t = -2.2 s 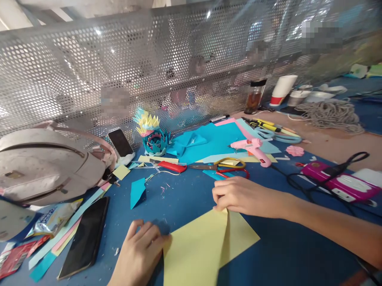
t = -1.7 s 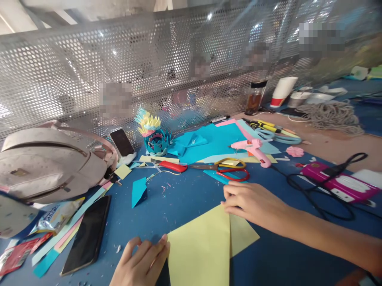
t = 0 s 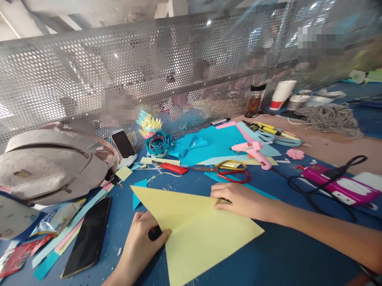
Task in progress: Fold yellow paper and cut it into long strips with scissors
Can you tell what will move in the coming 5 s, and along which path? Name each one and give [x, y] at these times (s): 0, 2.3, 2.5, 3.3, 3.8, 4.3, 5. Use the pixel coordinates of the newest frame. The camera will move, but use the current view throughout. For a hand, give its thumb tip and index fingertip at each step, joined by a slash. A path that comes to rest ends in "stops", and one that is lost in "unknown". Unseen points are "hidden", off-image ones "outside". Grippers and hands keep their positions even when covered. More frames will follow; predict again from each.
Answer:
yellow paper sheet: [197, 229] [204, 247] [206, 247] [207, 259] [190, 276] [185, 252] [196, 242]
left hand: [166, 227]/[166, 229] [162, 232]/[172, 235] [165, 240]/[172, 236] [157, 262]/[175, 246] [198, 210]/[197, 211] [182, 177]/[186, 183] [182, 181]/[186, 190]

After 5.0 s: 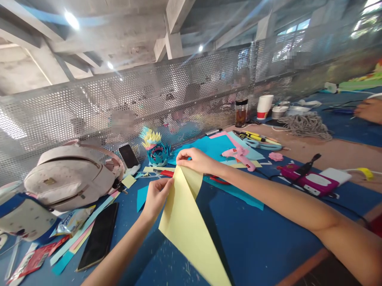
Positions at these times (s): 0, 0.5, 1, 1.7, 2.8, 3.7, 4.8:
yellow paper sheet: [186, 222] [187, 213] [188, 214] [189, 187] [171, 180] [175, 194] [175, 208]
left hand: [175, 177]/[179, 186] [172, 180]/[178, 187] [171, 180]/[177, 186] [165, 175]/[171, 181] [150, 168]/[148, 172] [159, 174]/[159, 178] [137, 200]/[137, 202]
right hand: [176, 162]/[177, 165] [176, 157]/[178, 159] [175, 162]/[179, 163] [187, 140]/[190, 143] [189, 139]/[192, 145] [180, 162]/[181, 167] [201, 163]/[205, 170]

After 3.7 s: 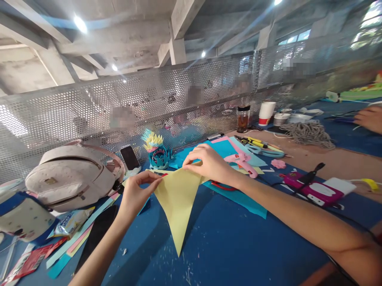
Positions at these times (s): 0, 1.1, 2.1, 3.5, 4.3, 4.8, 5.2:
yellow paper sheet: [178, 199] [178, 214] [181, 234] [163, 225] [198, 250] [205, 246] [194, 238]
left hand: [162, 178]/[162, 182] [140, 204]/[140, 206] [174, 194]/[180, 194] [141, 200]/[143, 200] [159, 198]/[183, 189] [177, 198]/[173, 184] [171, 202]/[168, 192]
right hand: [183, 166]/[185, 171] [205, 169]/[209, 176] [175, 189]/[179, 193] [199, 176]/[201, 178] [195, 181]/[187, 182] [197, 188]/[185, 181] [196, 196]/[183, 186]

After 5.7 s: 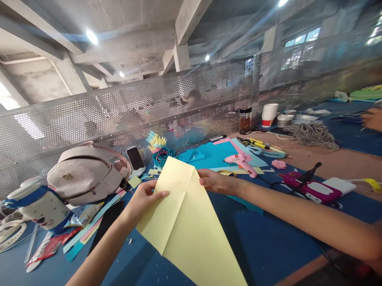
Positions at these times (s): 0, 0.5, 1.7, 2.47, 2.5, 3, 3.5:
yellow paper sheet: [190, 222] [190, 216] [177, 194] [169, 216] [169, 216] [163, 213] [167, 209]
left hand: [170, 192]/[171, 189] [162, 179]/[159, 175] [150, 177]/[150, 176] [168, 184]/[167, 193] [166, 184]/[165, 193] [140, 187]/[137, 195] [145, 186]/[145, 190]
right hand: [199, 183]/[181, 184] [194, 184]/[194, 181] [199, 164]/[198, 165] [178, 183]/[179, 185] [179, 183]/[181, 185] [204, 171]/[208, 175] [195, 170]/[197, 175]

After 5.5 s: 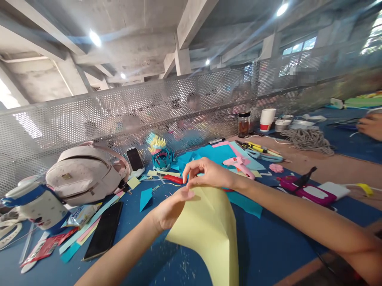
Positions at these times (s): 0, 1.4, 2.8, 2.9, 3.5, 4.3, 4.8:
yellow paper sheet: [208, 226] [196, 234] [207, 245] [206, 242] [202, 228] stops
left hand: [197, 193]/[206, 193] [177, 191]/[187, 193] [171, 215]/[164, 192] [172, 208]/[172, 198] [175, 200]/[176, 201] stops
right hand: [185, 186]/[184, 183] [183, 181]/[182, 178] [179, 204]/[180, 207] [177, 203]/[177, 207] stops

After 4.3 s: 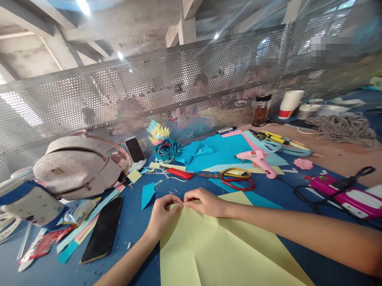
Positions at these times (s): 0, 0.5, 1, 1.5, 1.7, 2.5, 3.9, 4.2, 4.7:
yellow paper sheet: [220, 248] [219, 244] [219, 243] [215, 241] [215, 241] [206, 230] [210, 236] stops
left hand: [183, 204]/[183, 206] [182, 204]/[183, 206] [182, 203]/[182, 205] [182, 204]/[179, 209] [182, 203]/[180, 207] [167, 199]/[161, 206] [167, 222]/[160, 236] [163, 227]/[155, 244] [163, 238]/[153, 253]
right hand: [185, 204]/[186, 210] [184, 205]/[186, 209] [184, 203]/[185, 208] [184, 206]/[186, 207] [184, 205]/[186, 206] [186, 216]/[179, 189] stops

